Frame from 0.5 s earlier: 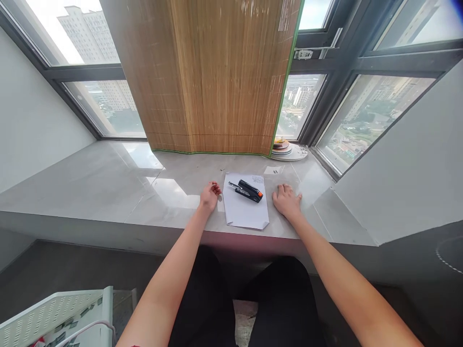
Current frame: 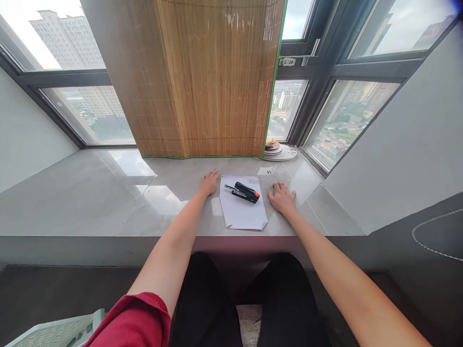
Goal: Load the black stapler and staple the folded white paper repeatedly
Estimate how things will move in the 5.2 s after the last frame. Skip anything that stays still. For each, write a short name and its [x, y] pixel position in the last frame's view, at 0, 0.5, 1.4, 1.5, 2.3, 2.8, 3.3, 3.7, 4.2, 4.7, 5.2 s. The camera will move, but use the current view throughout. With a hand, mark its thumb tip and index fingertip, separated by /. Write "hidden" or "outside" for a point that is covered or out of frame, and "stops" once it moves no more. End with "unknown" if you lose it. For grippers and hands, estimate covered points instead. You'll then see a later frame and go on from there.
black stapler: [245, 192] [245, 192] [248, 197] [248, 198] [247, 199] [248, 199] [247, 198] [249, 198] [263, 188] [270, 183] [270, 185]
folded white paper: [242, 203] [242, 203] [242, 203] [242, 203] [242, 203] [242, 203] [242, 203] [242, 203] [249, 209] [250, 215] [249, 214]
left hand: [218, 179]/[219, 175] [217, 181]/[212, 182] [228, 201]/[227, 197] [230, 203]/[229, 201] [229, 201]/[230, 201] [228, 201]/[230, 201] [224, 204]/[226, 203] [239, 209]/[240, 195] [229, 194]/[230, 189] [225, 192]/[230, 188] [235, 187]/[237, 184]
right hand: [271, 191]/[272, 187] [272, 190]/[271, 187] [252, 204]/[250, 196] [253, 205]/[250, 197] [253, 205]/[249, 197] [253, 205]/[250, 198] [253, 204]/[250, 197] [254, 204]/[251, 196] [266, 192]/[265, 185] [275, 187]/[271, 179] [270, 187]/[266, 180]

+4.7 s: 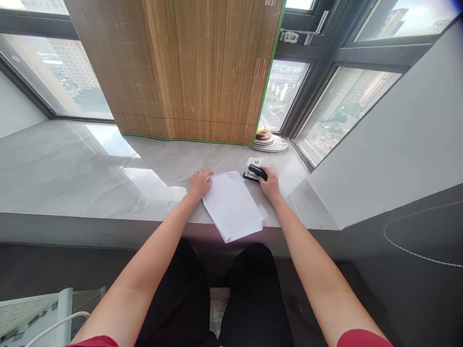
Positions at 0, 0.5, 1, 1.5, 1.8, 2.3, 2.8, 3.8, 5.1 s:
black stapler: [255, 173] [255, 174] [249, 174] [244, 174] [242, 175] [241, 175] [241, 175] [260, 171] [250, 187]
folded white paper: [231, 204] [230, 203] [235, 205] [235, 207] [236, 207] [236, 207] [235, 207] [233, 205] [250, 201]
left hand: [209, 179]/[215, 176] [220, 175]/[222, 172] [237, 192]/[244, 186] [241, 195]/[247, 186] [241, 194]/[249, 185] [241, 194]/[249, 186] [241, 194]/[249, 186] [238, 193]/[242, 180] [177, 178]/[174, 172]
right hand: [260, 178]/[258, 169] [255, 177]/[252, 170] [255, 177]/[247, 167] [255, 176]/[246, 167] [254, 177]/[246, 167] [254, 177]/[245, 169] [253, 178]/[244, 169] [268, 176]/[265, 164] [282, 190]/[280, 196]

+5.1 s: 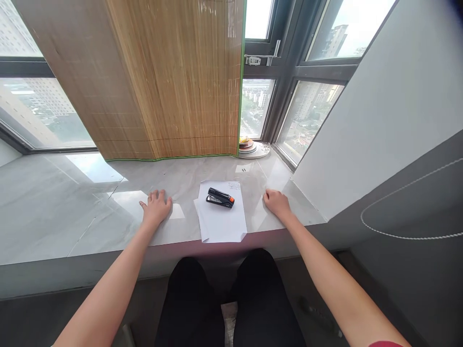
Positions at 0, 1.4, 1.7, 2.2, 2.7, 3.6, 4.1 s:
black stapler: [221, 198] [221, 198] [221, 198] [221, 198] [221, 198] [221, 198] [176, 203]
left hand: [167, 197]/[164, 192] [168, 197]/[163, 192] [168, 196]/[164, 192] [169, 197]/[165, 193] [159, 193]/[162, 190] stops
right hand: [269, 194]/[268, 200] [275, 191]/[274, 196] [255, 177]/[253, 174] [226, 177]/[228, 171] [186, 180]/[191, 173] [256, 186]/[257, 194] [179, 205]/[183, 201]

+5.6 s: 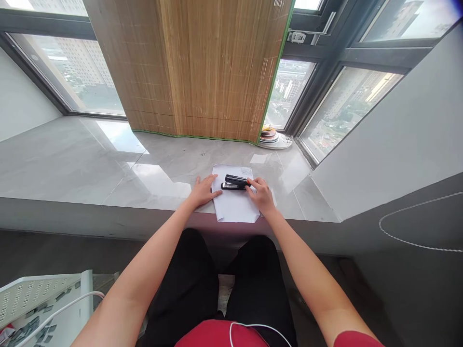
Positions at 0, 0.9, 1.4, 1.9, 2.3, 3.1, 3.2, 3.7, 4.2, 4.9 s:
black stapler: [236, 182] [221, 186] [231, 179] stops
small staple strips: [211, 153] [211, 153] [211, 153] [211, 153] [211, 153] [211, 153] [211, 153] [211, 153] [205, 158] [211, 170]
left hand: [221, 191]/[219, 176] [203, 176]/[212, 173] [194, 176]/[195, 185] [195, 172]/[221, 168] [201, 171]/[211, 167] [200, 183]/[197, 177] [199, 182]/[197, 176] [194, 170]/[200, 170] [201, 164]/[207, 162] [207, 171]/[212, 171]
right hand: [247, 188]/[244, 181] [232, 191]/[223, 192] [231, 180]/[232, 177] [211, 191]/[206, 191] [229, 177]/[226, 178] [270, 164]/[268, 165] [271, 174]/[270, 176] [271, 182]/[272, 185] stops

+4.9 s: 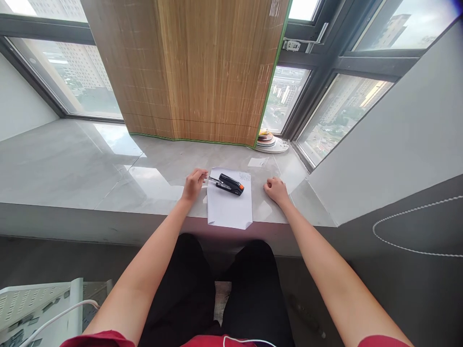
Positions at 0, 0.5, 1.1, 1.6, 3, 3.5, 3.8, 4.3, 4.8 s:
black stapler: [229, 184] [230, 183] [230, 184] [232, 184] [235, 182] [234, 184] [228, 194] [259, 174] [261, 176]
left hand: [204, 174]/[209, 175] [212, 179]/[211, 179] [215, 183]/[215, 182] [218, 186]/[217, 183] [218, 185]/[215, 180] [219, 189]/[215, 181] [220, 203]/[220, 181] [213, 178]/[213, 179] [227, 174]/[232, 174]
right hand: [267, 184]/[270, 189] [230, 189]/[229, 180] [233, 189]/[231, 181] [235, 188]/[231, 181] [237, 185]/[235, 179] [236, 187]/[233, 180] [229, 197]/[224, 191] [261, 178]/[262, 171] [263, 181]/[262, 174]

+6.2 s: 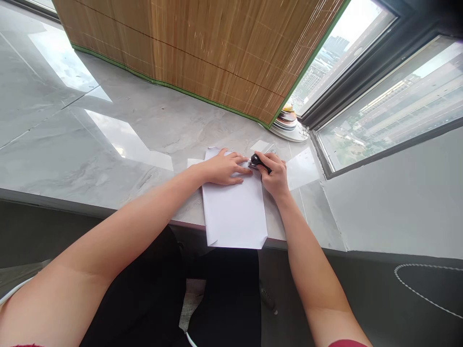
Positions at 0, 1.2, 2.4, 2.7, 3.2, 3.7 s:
black stapler: [259, 162] [257, 163] [280, 158] [280, 159] [274, 154] [271, 155]
left hand: [242, 181]/[250, 177] [241, 181]/[252, 177] [239, 179]/[248, 167] [240, 179]/[247, 169] [241, 179]/[250, 168] [240, 179]/[250, 166]
right hand: [260, 165]/[252, 154] [259, 165]/[251, 155] [282, 159]/[283, 149] [281, 164]/[285, 157] [272, 154]/[276, 152] [270, 153]/[274, 151]

